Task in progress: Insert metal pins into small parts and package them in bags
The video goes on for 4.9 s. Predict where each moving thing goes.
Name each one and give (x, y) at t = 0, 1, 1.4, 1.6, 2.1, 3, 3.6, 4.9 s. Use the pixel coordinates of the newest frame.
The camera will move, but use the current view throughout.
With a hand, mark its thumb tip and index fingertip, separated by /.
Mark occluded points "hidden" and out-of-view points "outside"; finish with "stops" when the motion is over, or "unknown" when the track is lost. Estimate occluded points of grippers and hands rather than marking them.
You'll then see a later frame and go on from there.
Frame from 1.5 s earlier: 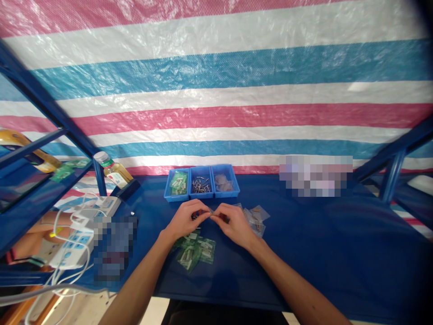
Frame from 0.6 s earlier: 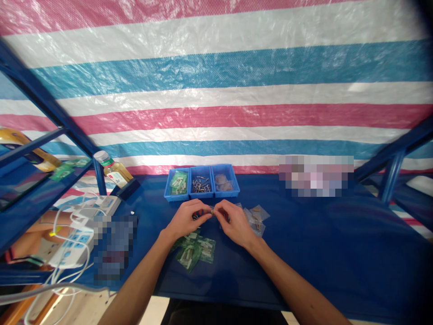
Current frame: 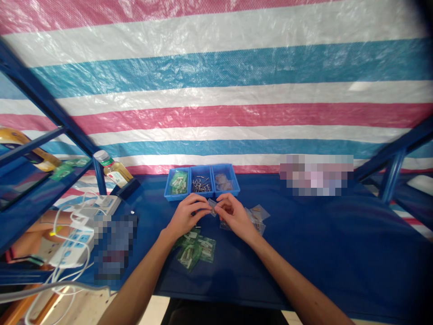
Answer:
small green plastic bag: (207, 249) (207, 249) (207, 249) (207, 249) (207, 249) (207, 249) (209, 244) (210, 215)
left hand: (209, 212)/(213, 209) (210, 214)/(209, 216) (211, 215)/(211, 213) (212, 216)/(212, 215) (211, 215)/(210, 217) (201, 203)/(205, 198) (200, 204)/(203, 202) (210, 211)/(207, 215)
right hand: (215, 207)/(218, 202) (212, 213)/(212, 215) (213, 212)/(214, 215) (215, 211)/(217, 215) (213, 212)/(212, 214) (221, 201)/(216, 197) (207, 245)/(216, 238) (212, 214)/(217, 217)

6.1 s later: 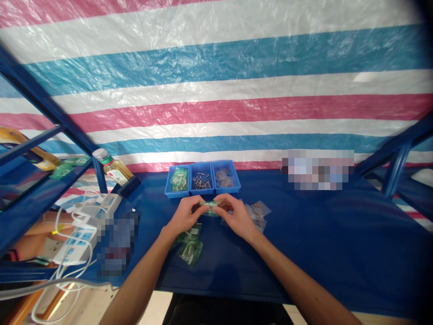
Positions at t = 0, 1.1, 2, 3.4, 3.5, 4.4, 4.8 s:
small green plastic bag: (210, 209) (211, 205) (180, 179) hidden hidden hidden hidden
left hand: (209, 206)/(204, 211) (209, 207)/(209, 205) (177, 186)/(180, 182) (207, 207)/(211, 204) (208, 208)/(212, 206) (210, 210)/(213, 211) (209, 209)/(211, 211)
right hand: (213, 208)/(214, 203) (215, 207)/(219, 214) (213, 209)/(212, 215) (215, 205)/(214, 209) stops

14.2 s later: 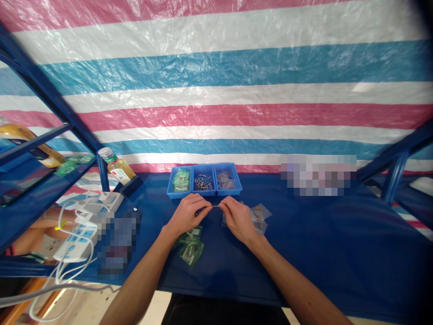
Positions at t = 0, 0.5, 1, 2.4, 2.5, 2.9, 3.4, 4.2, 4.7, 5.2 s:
left hand: (211, 209)/(212, 210) (210, 208)/(211, 209) (210, 208)/(211, 209) (212, 209)/(213, 209) (211, 208)/(211, 208) (198, 192)/(198, 181) (194, 192)/(197, 186) (197, 194)/(202, 188) (205, 201)/(210, 198) (211, 209)/(213, 209)
right hand: (221, 204)/(220, 210) (222, 204)/(220, 210) (221, 207)/(218, 211) (218, 207)/(216, 211) (219, 206)/(217, 211) (219, 207)/(216, 209) (205, 220)/(205, 218) (208, 215)/(206, 216) (214, 213)/(211, 215) (216, 210)/(212, 215)

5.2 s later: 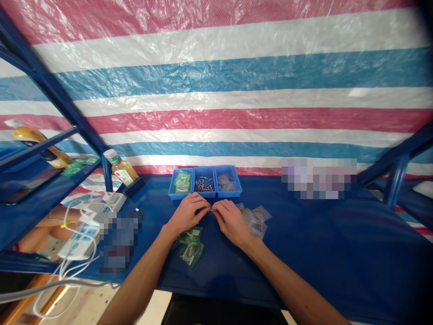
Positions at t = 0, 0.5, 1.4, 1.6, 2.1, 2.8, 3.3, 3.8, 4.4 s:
right hand: (216, 212)/(212, 216) (216, 211)/(212, 212) (216, 209)/(216, 215) (216, 210)/(212, 211) (216, 210)/(213, 211) (218, 209)/(215, 212) (218, 209)/(215, 212) (219, 208)/(215, 210) (220, 208)/(216, 207)

